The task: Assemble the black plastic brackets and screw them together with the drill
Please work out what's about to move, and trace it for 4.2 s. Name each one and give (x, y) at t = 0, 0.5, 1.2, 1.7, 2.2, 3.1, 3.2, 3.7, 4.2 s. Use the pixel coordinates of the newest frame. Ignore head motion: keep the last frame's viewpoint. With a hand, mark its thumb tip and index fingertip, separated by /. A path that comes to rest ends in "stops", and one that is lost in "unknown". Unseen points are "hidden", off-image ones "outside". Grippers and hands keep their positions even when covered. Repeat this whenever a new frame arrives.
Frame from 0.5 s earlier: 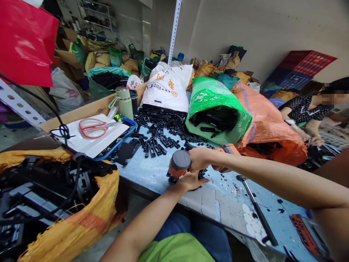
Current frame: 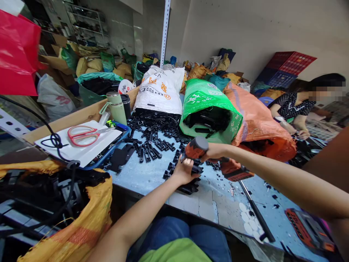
orange and black cordless drill: (215, 155) (228, 149) (231, 160) (231, 168) (231, 179) (292, 198) (291, 199) (295, 201) hidden
left hand: (200, 175)/(194, 161) (194, 161)/(193, 152) (200, 178)/(196, 165) (197, 198)/(194, 173) (194, 195)/(195, 176) (197, 190)/(198, 188) (197, 189)/(198, 188) (176, 183)/(177, 178) (185, 205)/(181, 196)
right hand: (203, 162)/(201, 160) (217, 154)/(217, 154) (219, 167)/(219, 166) (218, 178)/(219, 176) (218, 189)/(217, 185) (270, 179)/(273, 184) (269, 179)/(274, 183) (229, 169)/(229, 166) (195, 154)/(193, 151)

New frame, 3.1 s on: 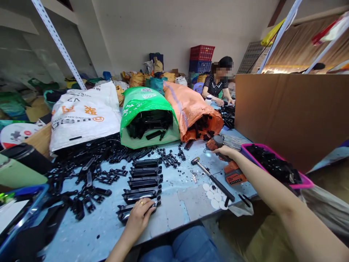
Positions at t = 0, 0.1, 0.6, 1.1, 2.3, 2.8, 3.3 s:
bunch of assembled black brackets: (145, 183) (145, 183) (145, 183) (148, 185) outside hidden hidden
left hand: (153, 207)/(156, 203) (153, 206)/(156, 203) (123, 219)/(124, 211) (143, 235)/(141, 226) unknown
right hand: (211, 151)/(216, 154) (211, 152)/(216, 152) (178, 163)/(179, 160) (149, 165)/(146, 163) outside unknown

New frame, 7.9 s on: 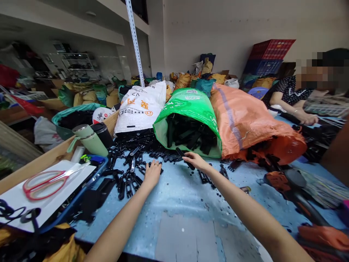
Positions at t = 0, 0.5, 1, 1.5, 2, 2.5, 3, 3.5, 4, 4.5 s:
black plastic bracket: (185, 159) (190, 226) (209, 230) (202, 227) (194, 221) (196, 223) (193, 222) (188, 223) (198, 221) (198, 221)
long black plastic arm: hidden hidden hidden hidden hidden (237, 171) (217, 250) (212, 233) (220, 236) (219, 239)
short black plastic link: (157, 170) (175, 196) (196, 211) (188, 213) (188, 227) (188, 246) (189, 242) (190, 238) (191, 234) (191, 234)
left hand: (157, 169)/(163, 166) (177, 200)/(178, 192) (195, 225)/(196, 208) (188, 215)/(186, 201) (185, 217)/(195, 213) (198, 212)/(196, 199) (211, 235)/(215, 224) (214, 246)/(208, 225) (210, 191)/(209, 182) (208, 166)/(206, 165)
right hand: (184, 157)/(185, 157) (193, 236)/(187, 215) (205, 227)/(198, 205) (201, 209)/(197, 193) (244, 151)/(247, 150) (230, 177)/(232, 172) (229, 256)/(229, 248) (223, 244)/(224, 233) (230, 245)/(229, 235) (226, 185)/(223, 180)

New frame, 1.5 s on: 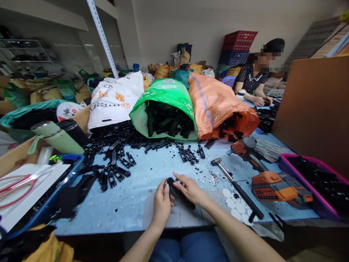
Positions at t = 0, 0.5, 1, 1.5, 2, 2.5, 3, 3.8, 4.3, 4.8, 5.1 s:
black plastic bracket: (182, 194) (177, 193) (176, 192) (174, 193) (170, 195) (179, 191) stops
long black plastic arm: hidden hidden (209, 146) (196, 210) (192, 199) (199, 200) stops
short black plastic link: (170, 186) (170, 197) (170, 210) (171, 207) (172, 205) (173, 203) (173, 203) (173, 203) (173, 202) (173, 202) (173, 205)
left hand: (168, 186)/(167, 177) (168, 191)/(176, 185) (176, 181)/(175, 173) (187, 196)/(191, 188) (191, 204)/(186, 191) (187, 166)/(187, 159) (187, 147)/(186, 147) (162, 178)/(160, 176) (167, 183)/(166, 181) (166, 182)/(167, 181) (168, 185)/(169, 187)
right hand: (179, 179)/(176, 169) (216, 130)/(219, 129) (203, 150)/(205, 147) (201, 208)/(202, 203) (197, 201)/(198, 194) (204, 202)/(203, 195) (201, 159)/(199, 155) (196, 189)/(196, 191) (197, 194)/(192, 189) (198, 201)/(193, 187) (199, 200)/(193, 187)

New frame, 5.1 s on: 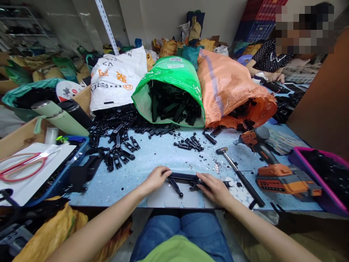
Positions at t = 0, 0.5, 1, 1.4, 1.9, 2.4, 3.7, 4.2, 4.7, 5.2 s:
black plastic bracket: (183, 177) (188, 178) (184, 197) (165, 156) (167, 147) stops
black plastic bracket: hidden hidden hidden hidden (193, 120) (170, 168) (186, 180) (185, 169) (190, 163) (185, 174)
left hand: (171, 170)/(172, 171) (189, 186)/(190, 170) (172, 184)/(186, 190) (174, 156)/(167, 152) (152, 131)/(153, 130) (143, 128)/(139, 124) (174, 170)/(175, 160) (175, 165)/(178, 155) (181, 167)/(185, 156) (174, 167)/(177, 159)
right hand: (201, 185)/(196, 173) (202, 187)/(207, 178) (200, 179)/(182, 174) (184, 126)/(185, 125) (192, 122)/(196, 119) (177, 182)/(174, 173) (184, 166)/(180, 158) (185, 173)/(180, 160) (186, 169)/(182, 154) (180, 171)/(178, 158)

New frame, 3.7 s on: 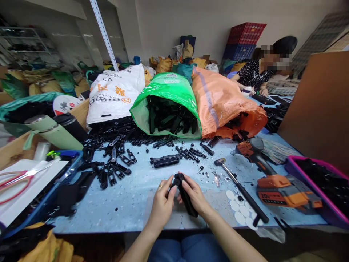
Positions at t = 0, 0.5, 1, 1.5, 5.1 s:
black plastic bracket: (187, 196) (185, 185) (190, 178) (186, 191) hidden
left hand: (174, 186)/(175, 175) (175, 180)/(178, 170) (181, 183)/(185, 170) (173, 183)/(177, 174) unknown
right hand: (184, 181)/(179, 171) (185, 189)/(180, 175) (186, 185)/(182, 168) (180, 187)/(178, 172) (205, 211)/(202, 207)

